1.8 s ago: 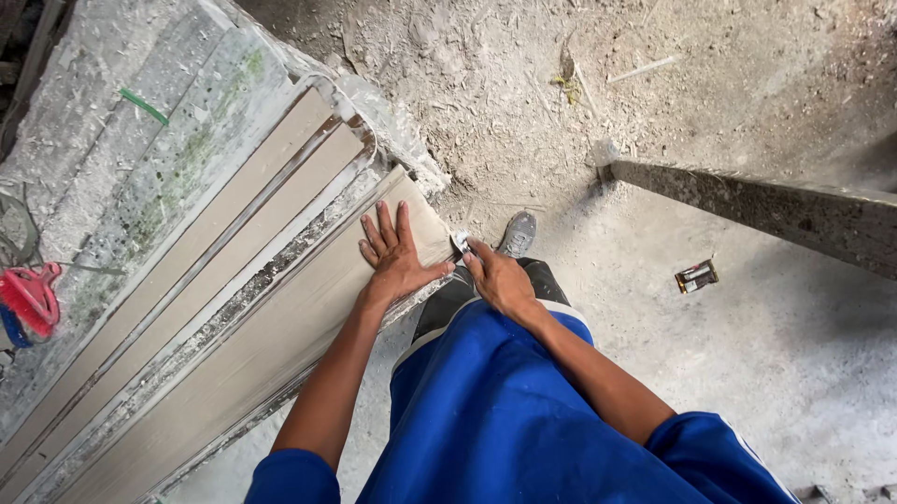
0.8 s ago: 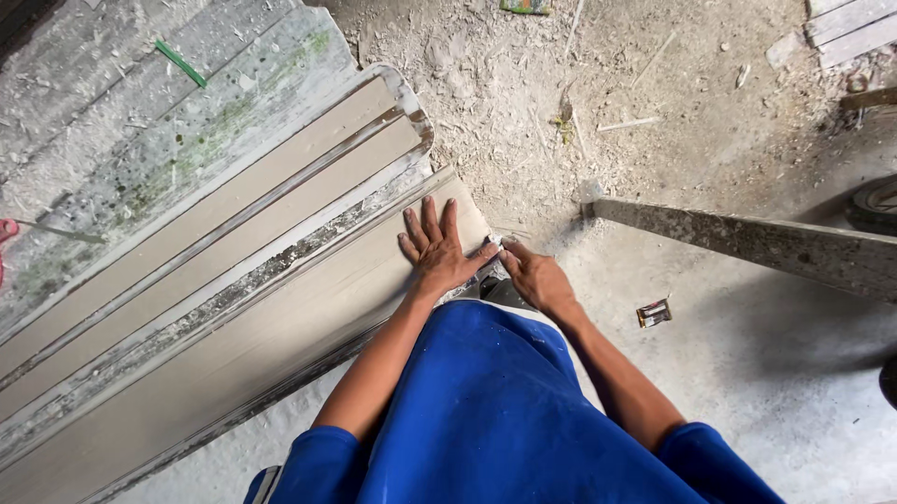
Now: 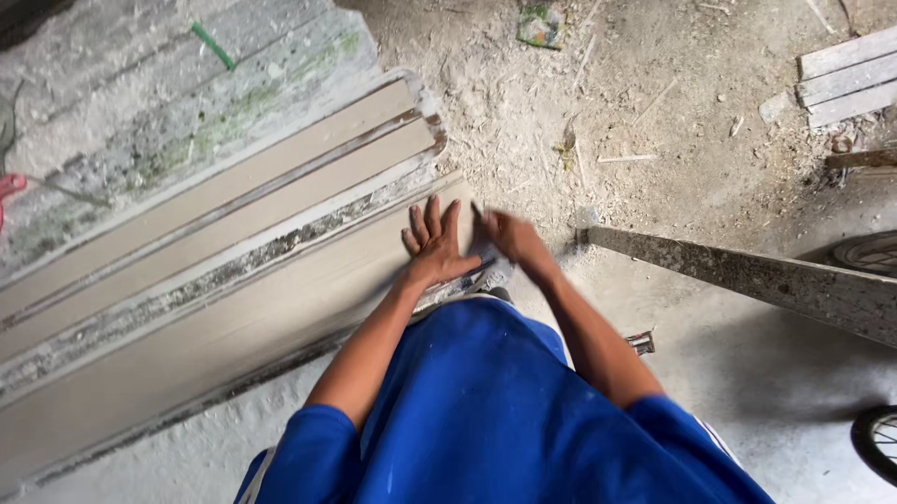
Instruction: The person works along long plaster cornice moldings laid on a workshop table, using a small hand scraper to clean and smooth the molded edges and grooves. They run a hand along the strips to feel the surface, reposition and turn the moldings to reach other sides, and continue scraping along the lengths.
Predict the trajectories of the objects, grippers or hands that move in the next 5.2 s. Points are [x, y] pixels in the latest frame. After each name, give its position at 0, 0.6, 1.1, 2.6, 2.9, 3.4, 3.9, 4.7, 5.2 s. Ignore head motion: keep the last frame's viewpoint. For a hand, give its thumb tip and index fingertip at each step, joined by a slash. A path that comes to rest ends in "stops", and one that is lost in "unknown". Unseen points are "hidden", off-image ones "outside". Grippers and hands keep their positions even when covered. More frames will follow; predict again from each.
small metal hand scraper: [482, 220] [466, 191] [560, 145] [437, 202] [578, 159] [591, 147] [492, 189] [548, 182] [418, 236]
left hand: [481, 263]/[454, 201] [409, 247]/[380, 218] [420, 245]/[392, 215] [351, 251]/[334, 234] [351, 251]/[336, 233] [345, 249]/[332, 233] [346, 250]/[335, 236] [346, 250]/[336, 240] [310, 281]/[287, 266]
right hand: [488, 216]/[490, 222] [477, 204]/[473, 188] [569, 162]/[571, 147] [451, 220]/[444, 203] [578, 155]/[582, 158] [585, 148]/[594, 146] [507, 193]/[513, 182] [526, 172]/[515, 153] [446, 171]/[436, 187]

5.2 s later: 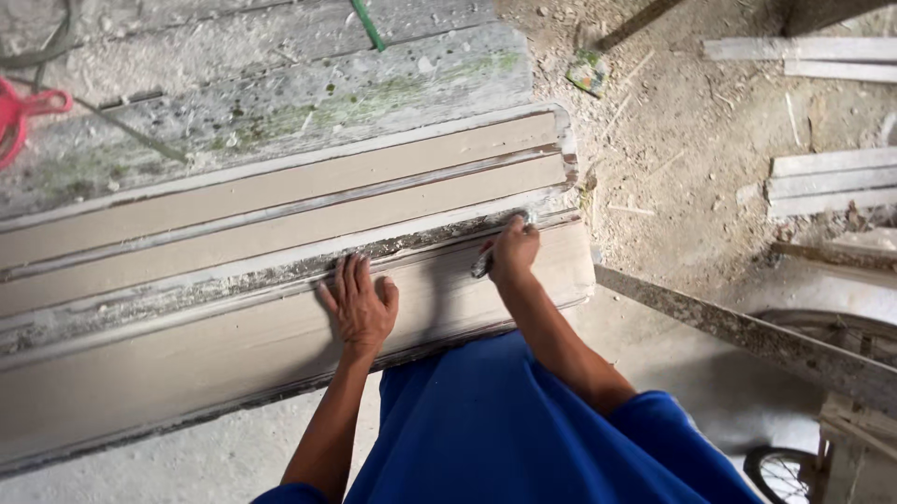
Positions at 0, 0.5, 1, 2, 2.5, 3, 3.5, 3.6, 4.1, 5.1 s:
small metal hand scraper: [493, 255] [561, 224] [650, 209] [562, 205] [489, 211] [346, 239] [329, 242] [267, 251] [329, 240] [200, 253]
left hand: [385, 282]/[360, 260] [392, 281]/[366, 260] [387, 276]/[363, 256] [338, 284]/[276, 314] [337, 288]/[273, 306] [345, 284]/[275, 302] [362, 270]/[290, 289] [366, 271]/[294, 287] [223, 290]/[147, 336] [274, 293]/[200, 313]
right hand: [542, 201]/[522, 212] [571, 197]/[555, 204] [641, 185]/[629, 186] [562, 215]/[546, 209] [492, 221]/[478, 216] [329, 257]/[354, 248] [317, 259]/[339, 243] [243, 270]/[273, 256] [304, 261]/[316, 241] [169, 282]/[199, 268]

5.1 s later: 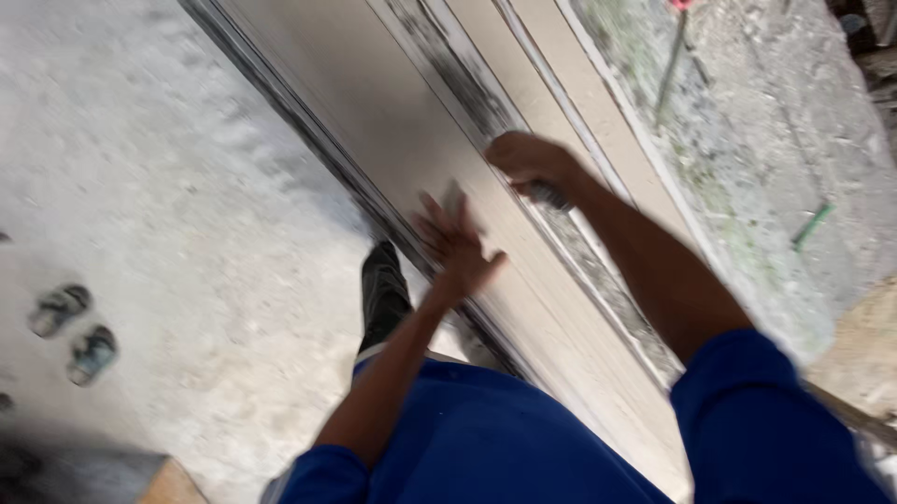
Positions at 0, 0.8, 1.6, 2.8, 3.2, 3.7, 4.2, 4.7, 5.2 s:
small metal hand scraper: [530, 179] [537, 230] [536, 241] [615, 404] [647, 468] [687, 488] [603, 369] [477, 154] outside
left hand: [512, 256]/[460, 194] [432, 164]/[381, 108] [419, 161]/[387, 109] [439, 235]/[454, 193] [460, 180]/[455, 133] [454, 168]/[451, 124] [466, 169]/[457, 131] [430, 144]/[427, 107] outside
right hand: [492, 163]/[501, 175] [545, 250]/[551, 237] [537, 265]/[542, 250] [663, 402]/[629, 390] [692, 465]/[668, 444] [718, 489]/[696, 471] [595, 373]/[604, 365] [471, 179]/[484, 156] outside

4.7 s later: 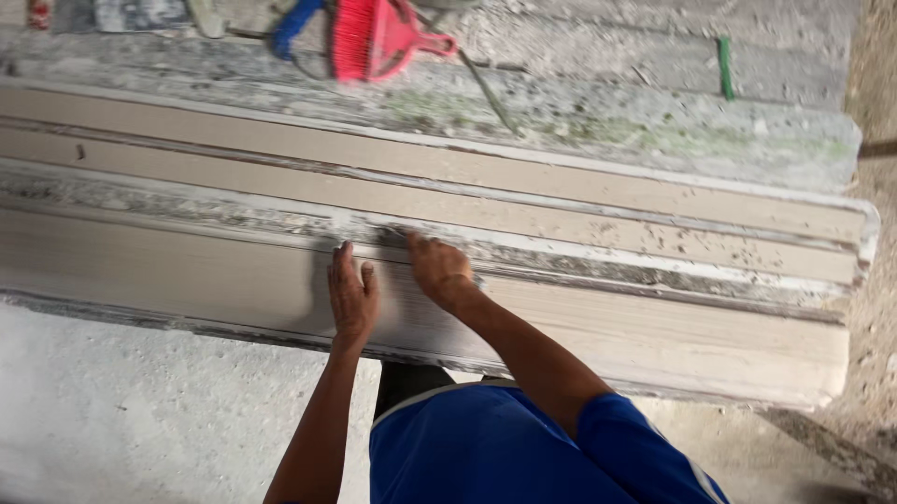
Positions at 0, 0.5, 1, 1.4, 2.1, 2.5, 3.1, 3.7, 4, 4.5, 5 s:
small metal hand scraper: [408, 235] [212, 196] [184, 179] outside [116, 175] outside outside outside [103, 199] [54, 195] outside
left hand: [369, 261]/[348, 240] [217, 242]/[186, 220] [188, 246]/[159, 217] outside outside outside outside outside outside outside outside
right hand: [419, 255]/[416, 231] [213, 204]/[227, 193] [177, 182]/[194, 169] outside [118, 190]/[127, 164] outside outside outside [96, 216]/[105, 189] [56, 211]/[51, 185] outside

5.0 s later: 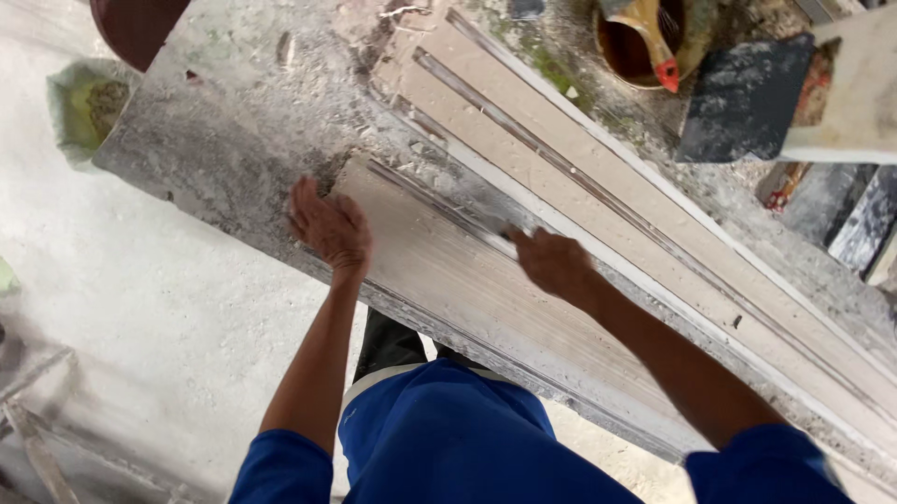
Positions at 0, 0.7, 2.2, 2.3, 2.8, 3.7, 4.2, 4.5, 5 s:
small metal hand scraper: [516, 234] [441, 177] [465, 241] [515, 262] [512, 264] [379, 164] [419, 190] [394, 148] [401, 160]
left hand: [342, 189]/[312, 174] [354, 184]/[324, 166] [348, 192]/[322, 173] [346, 195]/[319, 175] [362, 203]/[298, 179] [388, 217]/[326, 166] [389, 215]/[331, 165] [389, 211]/[330, 163] [383, 215]/[329, 164]
right hand: [519, 255]/[515, 230] [440, 182]/[413, 164] [446, 211]/[447, 201] [511, 258]/[507, 244] [518, 279]/[514, 266] [388, 179]/[399, 185] [394, 170]/[406, 184] [402, 160]/[418, 173] [414, 180]/[423, 180]

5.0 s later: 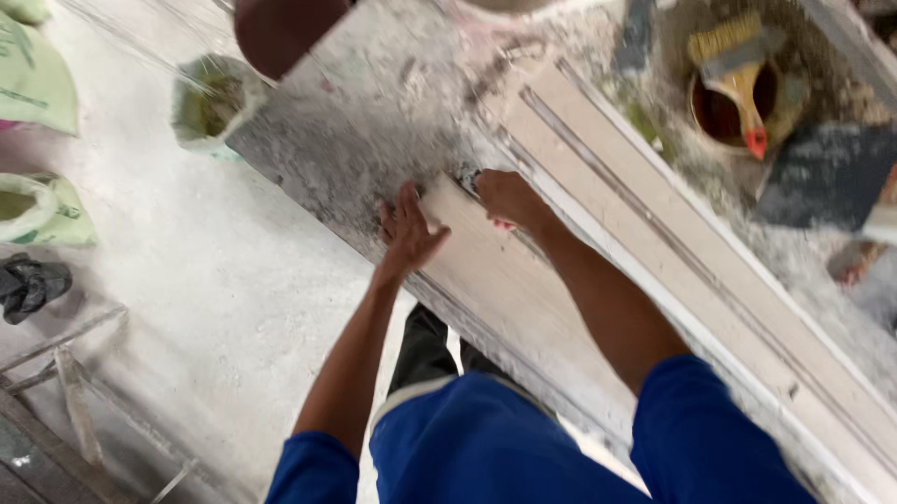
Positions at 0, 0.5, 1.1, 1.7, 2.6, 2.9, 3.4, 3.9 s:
small metal hand scraper: [476, 183] [585, 291] [584, 330] [494, 265] [573, 330] [581, 343] [492, 266] [584, 348]
left hand: [450, 232]/[410, 178] [447, 239]/[406, 185] [439, 280]/[422, 220] [408, 302]/[446, 246] [404, 305]/[447, 243] [395, 303]/[440, 242] [393, 300]/[438, 244] [427, 311]/[454, 253]
right hand: [485, 204]/[493, 205] [585, 294]/[599, 303] [597, 298]/[588, 294] [547, 269]/[534, 270] [620, 331]/[600, 317] [635, 361]/[613, 342] [550, 277]/[543, 290] [639, 357]/[622, 348]

